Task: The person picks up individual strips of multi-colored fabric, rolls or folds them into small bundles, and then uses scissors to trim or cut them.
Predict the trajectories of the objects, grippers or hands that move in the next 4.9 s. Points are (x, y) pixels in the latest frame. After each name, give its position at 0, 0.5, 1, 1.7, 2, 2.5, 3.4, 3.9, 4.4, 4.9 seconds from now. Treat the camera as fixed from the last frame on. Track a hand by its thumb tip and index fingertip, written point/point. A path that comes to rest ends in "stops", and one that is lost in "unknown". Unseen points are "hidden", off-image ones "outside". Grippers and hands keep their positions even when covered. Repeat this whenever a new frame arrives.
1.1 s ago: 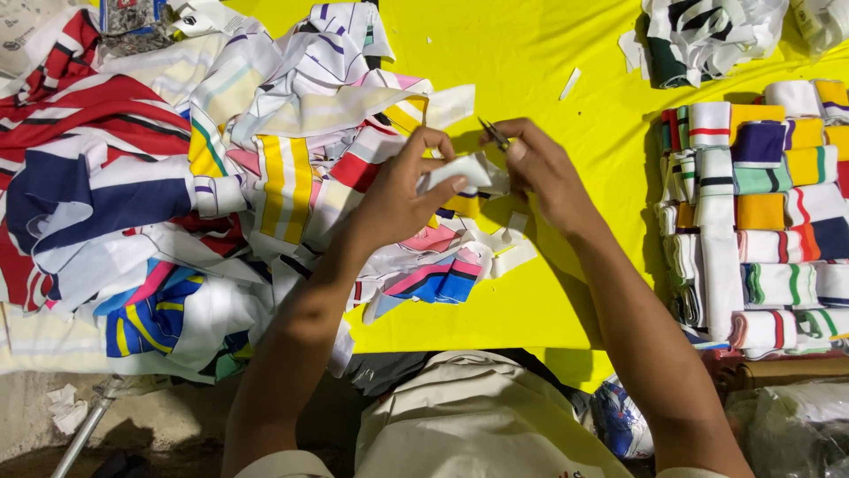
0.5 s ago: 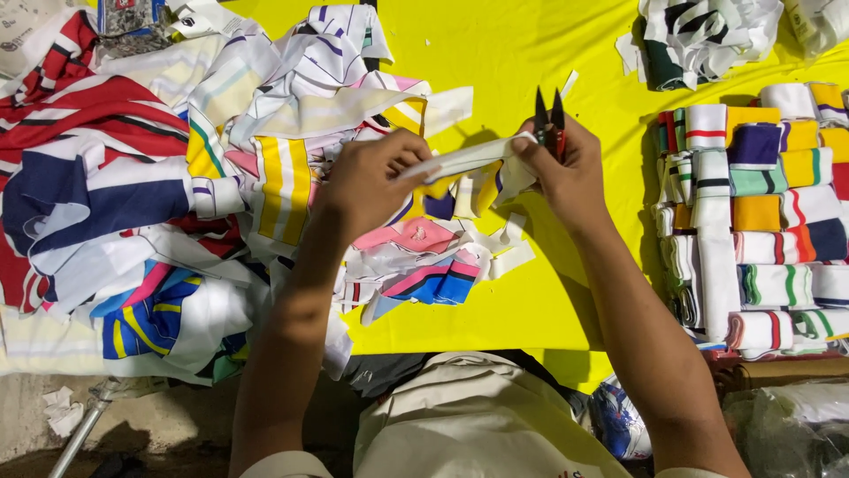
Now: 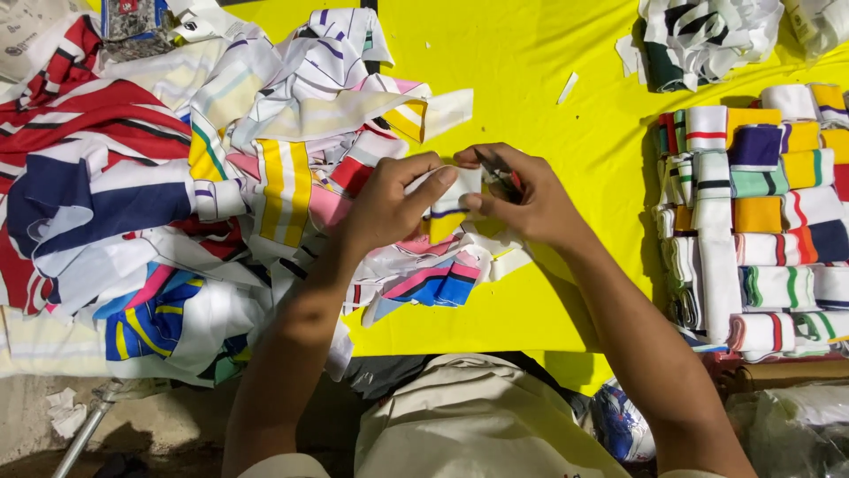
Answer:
white and yellow fabric strip with purple stripe: (452, 203) (438, 190) (442, 163) (476, 153) (476, 157) (460, 166) (458, 157) (460, 160) (453, 157) (440, 145)
red and black thread snips: (508, 179) (525, 159) (529, 149) (548, 141) (554, 141) (534, 153) (536, 152) (532, 153) (529, 158) (506, 169)
left hand: (453, 170)/(447, 195) (393, 179)/(389, 173) (452, 191)/(446, 199) (489, 228)/(469, 196) (500, 223)/(469, 208) (476, 221)/(486, 186) (468, 174)/(486, 184) (473, 179)/(480, 179) (468, 171)/(467, 172) (438, 158)/(443, 150)
right hand: (464, 202)/(462, 165) (491, 177)/(495, 178) (492, 162)/(485, 164) (509, 156)/(502, 161) (516, 157)/(510, 160) (499, 167)/(494, 180) (506, 143)/(499, 135) (506, 145)/(495, 138) (497, 152)/(491, 127) (516, 152)/(476, 150)

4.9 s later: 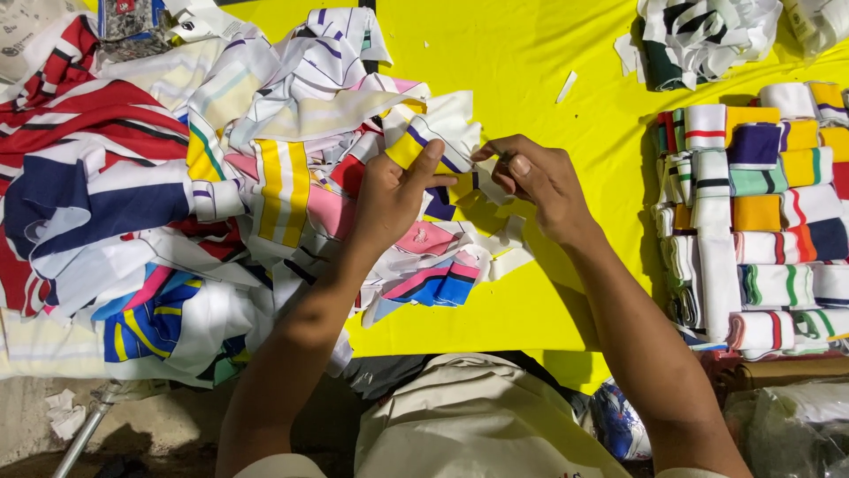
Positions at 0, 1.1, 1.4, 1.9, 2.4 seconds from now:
white and yellow fabric strip with purple stripe: (438, 146) (437, 138) (437, 138) (437, 139) (450, 160)
left hand: (437, 159)/(442, 151) (436, 163)/(442, 140) (433, 164)/(439, 140) (432, 167)/(439, 144) (459, 167)/(441, 186)
right hand: (514, 153)/(474, 151) (493, 178)/(472, 174) (498, 168)/(483, 172) (499, 165)/(489, 167) (490, 172)/(492, 170)

